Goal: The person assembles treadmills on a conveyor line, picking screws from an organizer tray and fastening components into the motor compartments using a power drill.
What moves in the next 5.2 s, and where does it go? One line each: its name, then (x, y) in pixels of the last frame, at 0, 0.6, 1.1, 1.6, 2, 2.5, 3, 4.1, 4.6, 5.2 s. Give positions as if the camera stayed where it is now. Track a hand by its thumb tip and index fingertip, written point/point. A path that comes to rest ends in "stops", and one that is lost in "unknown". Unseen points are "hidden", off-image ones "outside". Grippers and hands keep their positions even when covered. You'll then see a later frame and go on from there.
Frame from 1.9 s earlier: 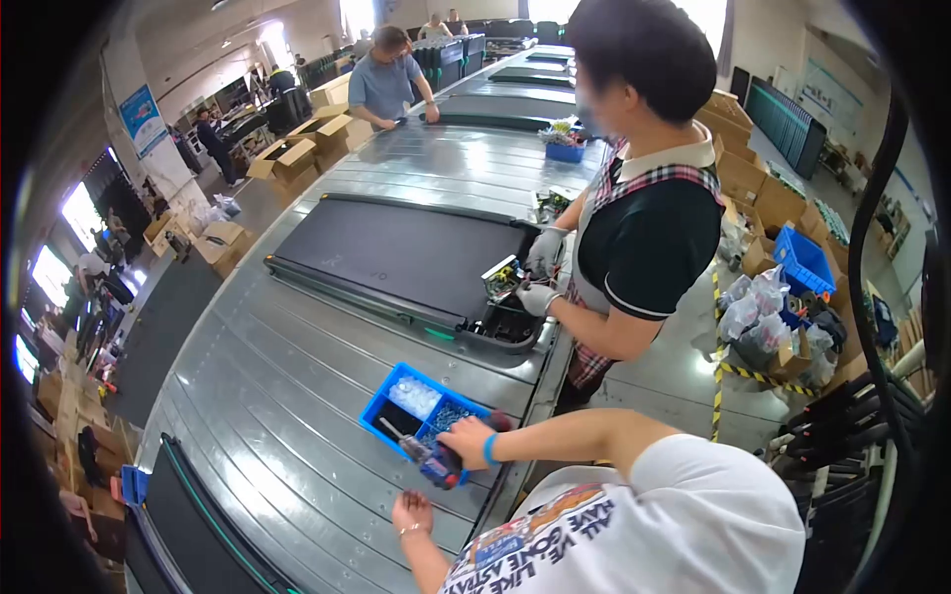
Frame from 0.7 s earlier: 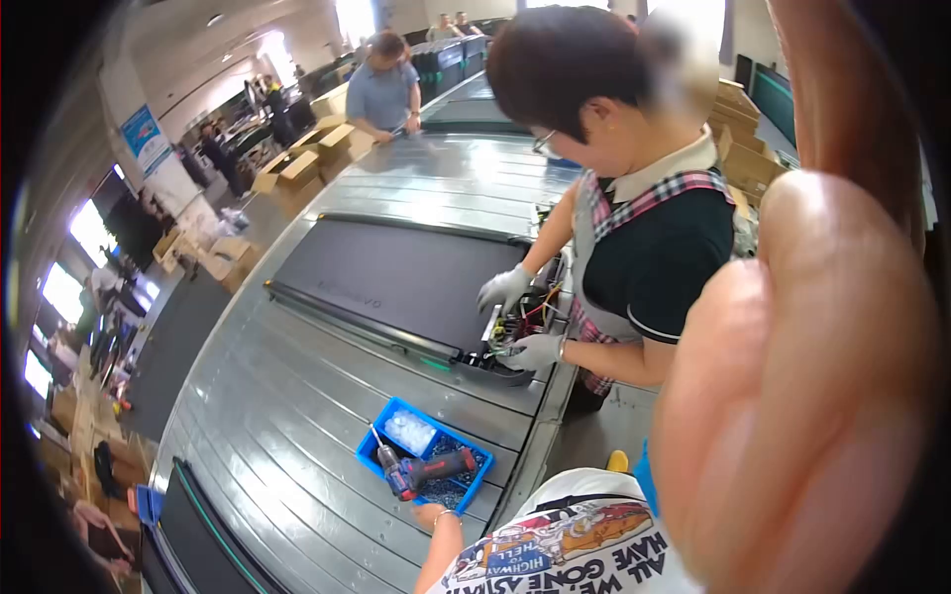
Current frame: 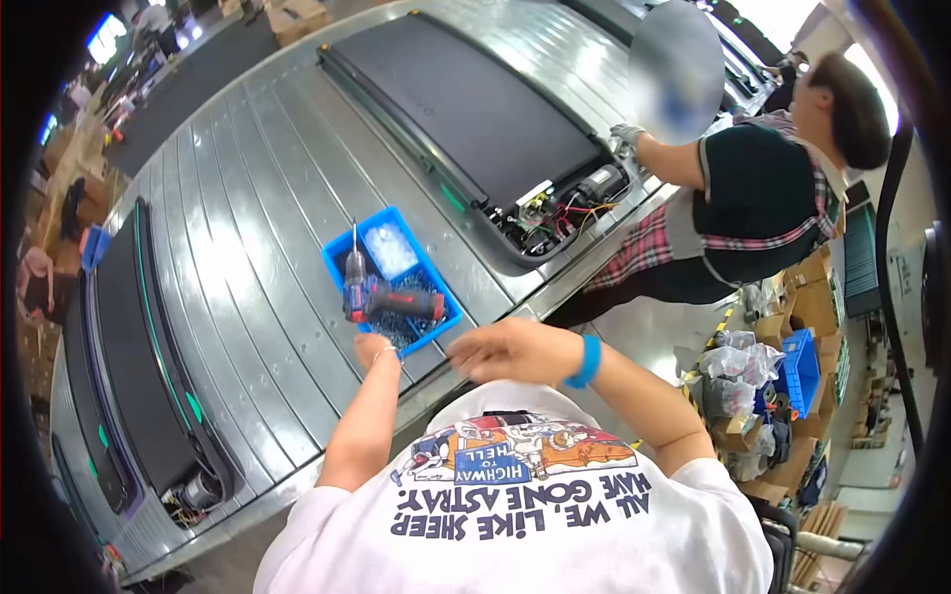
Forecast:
blue and red cordless drill: (377, 297) (377, 297) (377, 297) (377, 297) (377, 297) (404, 290) (444, 236) (624, 226) (634, 221) (636, 243)
blue screw organizer tray: (391, 284) (391, 284) (391, 284) (391, 284) (394, 283) (433, 264) (451, 255) hidden (451, 232) (451, 232)
left hand: (362, 334)/(375, 340) (370, 340)/(380, 348) (369, 340)/(380, 351) (369, 335)/(370, 346) (387, 327)/(367, 325) (430, 321)/(399, 303) (470, 274)/(462, 260) (533, 251)/(532, 256) (544, 250)/(546, 248) (586, 237)/(587, 242)
right hand: (488, 371)/(461, 347) (541, 197)/(525, 185) (544, 206)/(525, 195) (545, 213)/(528, 196) (539, 212)/(526, 197) (444, 286)/(434, 251) (503, 246)/(493, 211) (658, 235)/(658, 226) (668, 227)/(669, 219) (663, 230)/(662, 226)

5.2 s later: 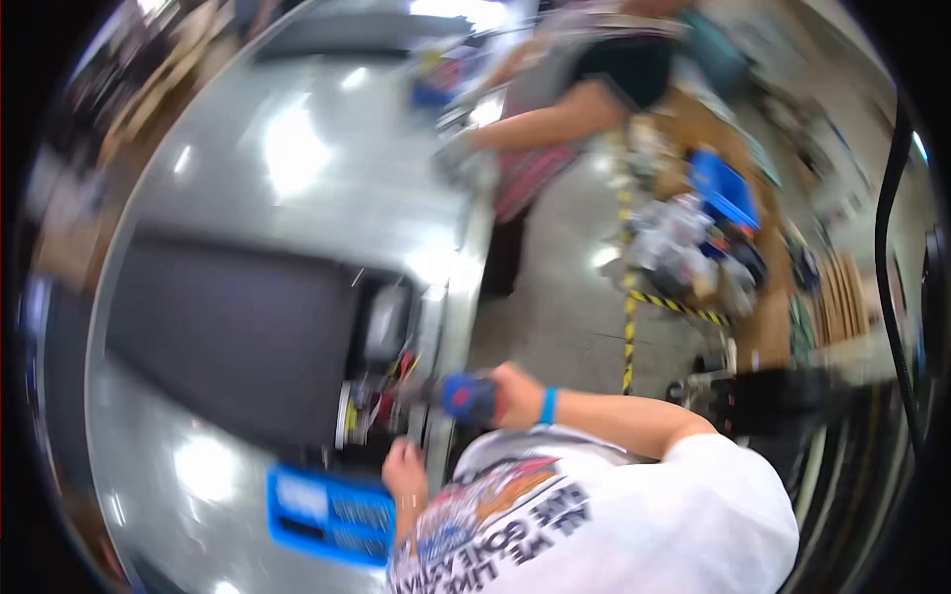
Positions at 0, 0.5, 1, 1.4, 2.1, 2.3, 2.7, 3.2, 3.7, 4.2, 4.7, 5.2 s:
blue and red cordless drill: (464, 396) (446, 377) (428, 371) (383, 392) (351, 400) (350, 400) (389, 410) (449, 428) (477, 418) (453, 437) (383, 448) (339, 430)
left hand: (412, 445)/(417, 442) (398, 420)/(397, 415) (397, 415)/(396, 415) (368, 420)/(363, 410) (304, 395)/(303, 394) (307, 393)/(305, 392) (306, 425)/(306, 420) (377, 434)/(383, 426) (404, 436)/(411, 429) (368, 459)/(374, 456) (353, 447)/(349, 436) (320, 489)/(318, 484)
right hand: (473, 415)/(469, 404) (454, 410)/(443, 398) (435, 399)/(430, 387) (391, 398)/(393, 388) (371, 400)/(370, 384) (372, 401)/(370, 387) (418, 422)/(419, 413) (510, 421)/(497, 409) (543, 408)/(532, 401) (462, 462)/(447, 446) (387, 470)/(381, 455) (346, 442)/(343, 427)

